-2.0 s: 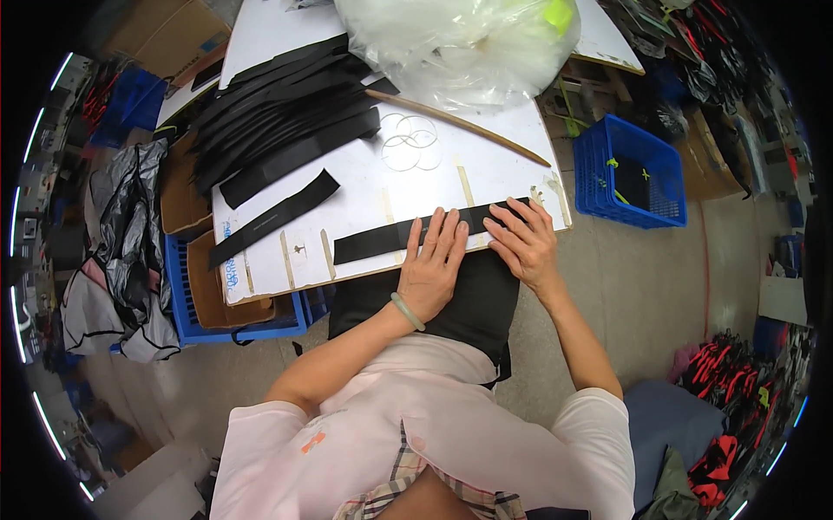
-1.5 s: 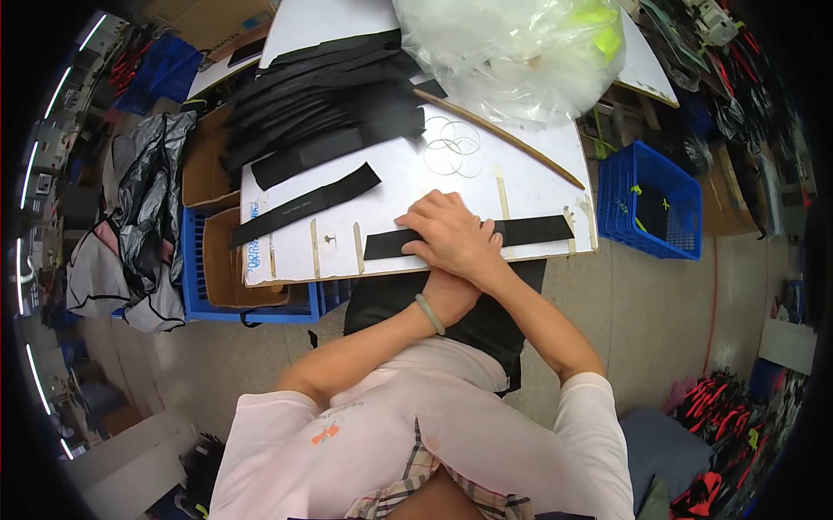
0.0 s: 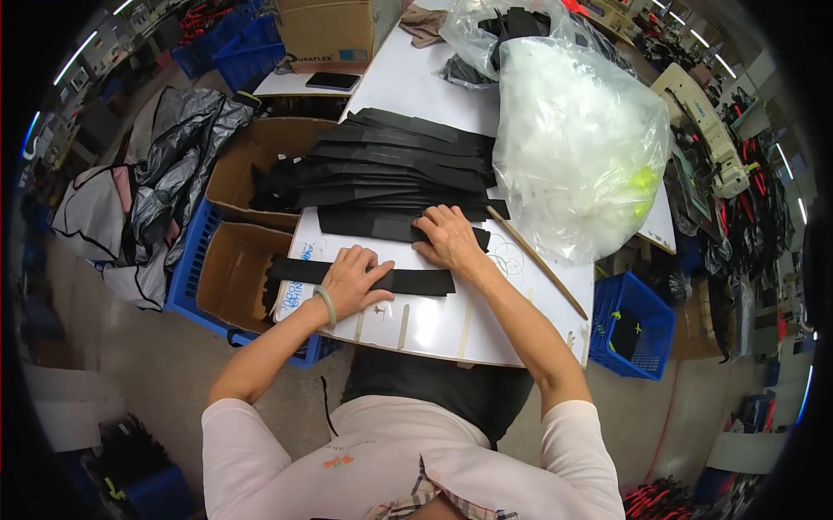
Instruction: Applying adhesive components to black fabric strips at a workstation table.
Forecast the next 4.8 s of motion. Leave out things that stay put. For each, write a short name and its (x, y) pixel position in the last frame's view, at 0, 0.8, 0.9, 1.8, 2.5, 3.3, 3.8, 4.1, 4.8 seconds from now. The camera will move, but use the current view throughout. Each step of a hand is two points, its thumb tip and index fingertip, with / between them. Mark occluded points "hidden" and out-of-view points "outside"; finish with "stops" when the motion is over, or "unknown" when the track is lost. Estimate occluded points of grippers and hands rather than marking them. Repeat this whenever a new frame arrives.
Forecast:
black fabric strip: (401, 229) (456, 273) (464, 272) (477, 282) (489, 269) (488, 282) (478, 287) (484, 293) (477, 283)
small translucent white piece: hidden hidden hidden hidden (522, 276) (512, 303) (493, 320) (508, 342) (497, 318)
left hand: (391, 300)/(392, 266) (458, 250)/(481, 262) (467, 243)/(480, 267) (473, 222)/(471, 259) (517, 273)/(513, 260) (517, 285)/(511, 289) (475, 223)/(487, 253) (481, 235)/(490, 264) (464, 218)/(478, 250)
right hand: (419, 244)/(419, 228) (476, 319)/(479, 326) (478, 317)/(478, 322) (550, 235)/(547, 233) (537, 273)/(542, 266) (506, 311)/(518, 299) (498, 333)/(506, 334) (494, 329)/(510, 334) (501, 335)/(510, 328)

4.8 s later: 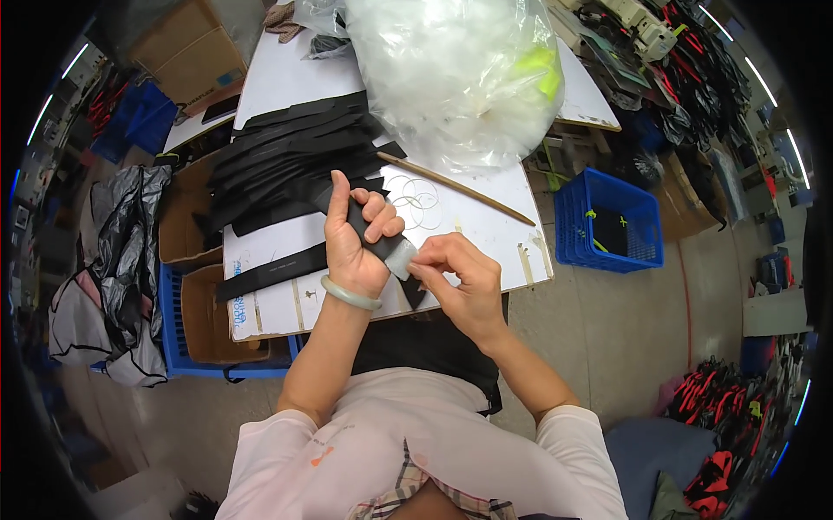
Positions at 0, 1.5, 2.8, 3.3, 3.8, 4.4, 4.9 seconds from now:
black fabric strip: (368, 230) (359, 236) (391, 285) (387, 275) (408, 247) (430, 289) (432, 287)
left hand: (330, 174)/(354, 198) (324, 178)/(350, 204) (455, 335)/(419, 296) (407, 264)/(411, 280) (404, 274)/(416, 260) (443, 318)/(459, 277) (444, 318)/(466, 276)
right hand: (414, 273)/(420, 263) (371, 299)/(382, 255) (407, 319)/(412, 281) (413, 321)/(415, 296) (460, 269)/(462, 259) (477, 310)/(475, 275) (486, 298)/(476, 270)

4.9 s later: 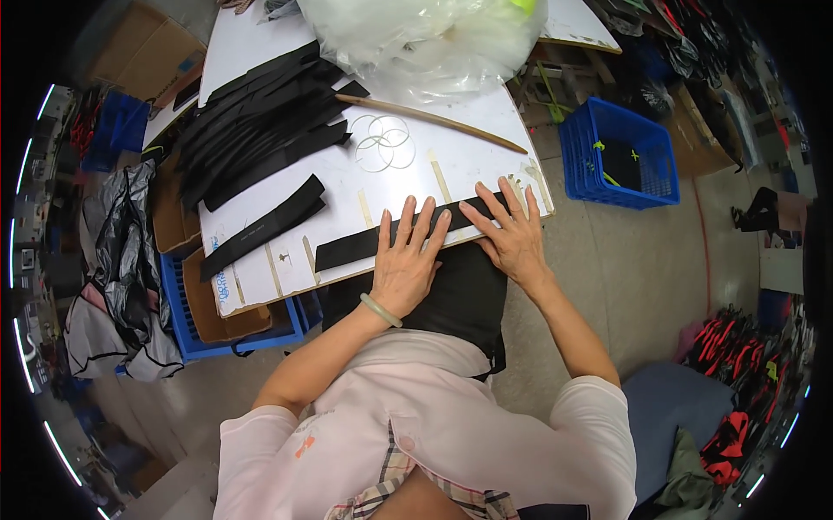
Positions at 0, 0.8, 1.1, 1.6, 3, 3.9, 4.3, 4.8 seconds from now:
black fabric strip: (414, 231) (410, 230) (411, 231) (410, 233) (257, 235) stops
black fabric strip: (273, 161) (273, 161) (273, 161) (273, 161) (276, 177) (281, 187) (291, 164) (325, 155)
right hand: (479, 238)/(462, 209) (486, 229)/(463, 207) (460, 232)/(452, 204) (346, 260)/(353, 251) (298, 180)/(293, 169) (316, 202)/(336, 198) (344, 189)/(347, 187) (359, 195)/(374, 163)

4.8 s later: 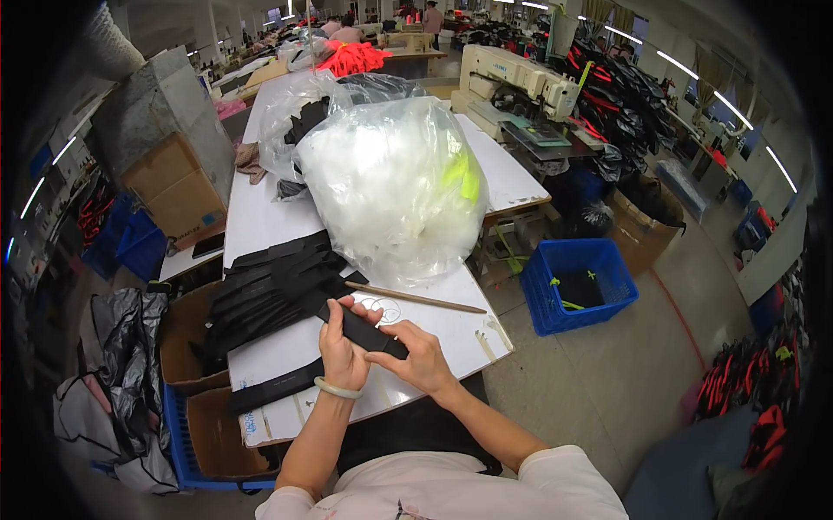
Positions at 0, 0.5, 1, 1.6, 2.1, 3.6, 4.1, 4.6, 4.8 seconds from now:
black fabric strip: (351, 325) (352, 335) (349, 338) (366, 329) (366, 340) (344, 343) stops
small translucent white piece: hidden hidden hidden (391, 305) (411, 341) (401, 374) (402, 370) (381, 362) (371, 371)
left hand: (332, 299)/(354, 303) (340, 299)/(351, 318) (347, 309)/(356, 332) (381, 309)/(383, 316) (402, 348)/(403, 327) (319, 303)/(338, 326) stops
right hand: (374, 353)/(383, 331) (410, 288)/(411, 290) (408, 254)/(406, 255) (412, 328)/(411, 315) (416, 339)/(414, 334) (414, 384)/(421, 376) (394, 377)/(408, 365) (392, 375)/(391, 364) (381, 378)/(381, 361)

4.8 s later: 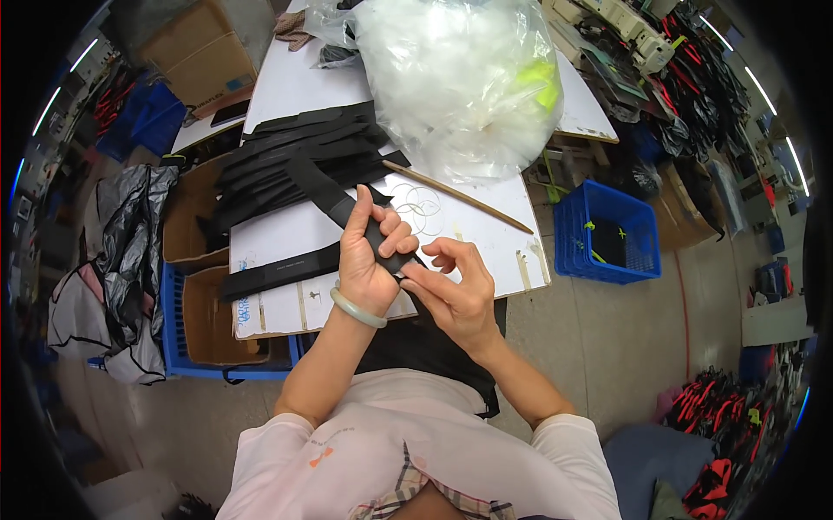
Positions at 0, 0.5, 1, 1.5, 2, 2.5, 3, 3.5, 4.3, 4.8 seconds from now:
black fabric strip: (375, 238) (372, 237) (403, 229) (434, 281) (439, 283) (438, 286) stops
left hand: (354, 187)/(372, 218) (351, 187)/(370, 215) (428, 248)/(436, 237) (433, 322)/(448, 286) (442, 318)/(457, 286) (449, 320)/(459, 291) (445, 319)/(461, 288) (441, 319)/(461, 288) (455, 313)/(465, 285) (458, 318)/(467, 288)
right hand: (410, 285)/(415, 265) (398, 304)/(404, 268) (457, 266)/(465, 253) (479, 296)/(477, 278) (483, 298)/(481, 284) (484, 298)/(483, 285) (485, 296)/(484, 284) (484, 297)/(484, 285) (393, 299)/(390, 286) (376, 295)/(383, 291)

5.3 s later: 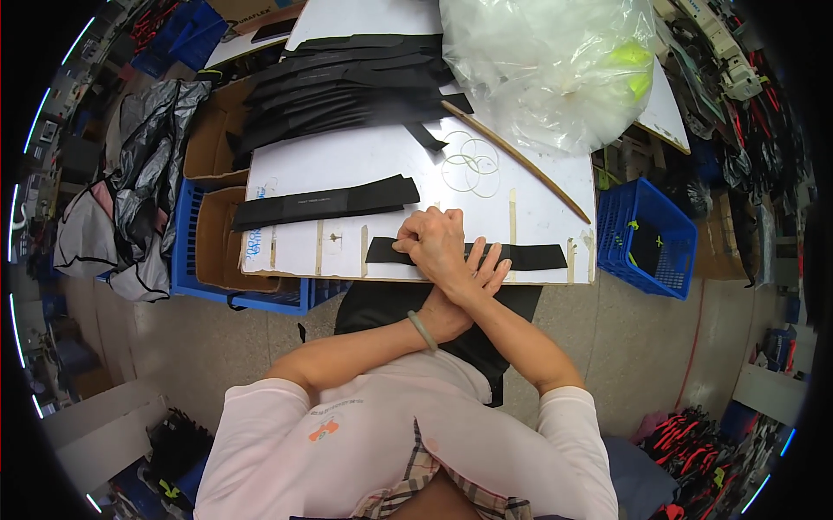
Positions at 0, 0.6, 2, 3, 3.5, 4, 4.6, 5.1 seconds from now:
black fabric strip: (466, 255) (449, 296) (316, 204) stops
black fabric strip: hidden hidden (382, 138) (457, 179) (470, 173) (436, 171) (541, 99) (505, 53)
clear plastic bag of white pieces: (548, 65) (548, 65) (548, 65) (548, 65) (548, 65) (548, 65) (539, 25) (552, 2)
left hand: (491, 298)/(507, 265) (447, 296)/(462, 277) (380, 127)/(409, 116) (465, 160)/(485, 145) (468, 139)/(495, 167) (447, 123)/(449, 158) (570, 104)/(565, 90) (519, 19)/(531, 20)
right hand: (399, 245)/(406, 241) (555, 215)/(550, 214) (424, 195)/(441, 203) (484, 224)/(491, 209) (484, 232)/(512, 211) (542, 149)/(540, 141) (617, 98)/(615, 103) (637, 89)/(645, 87)

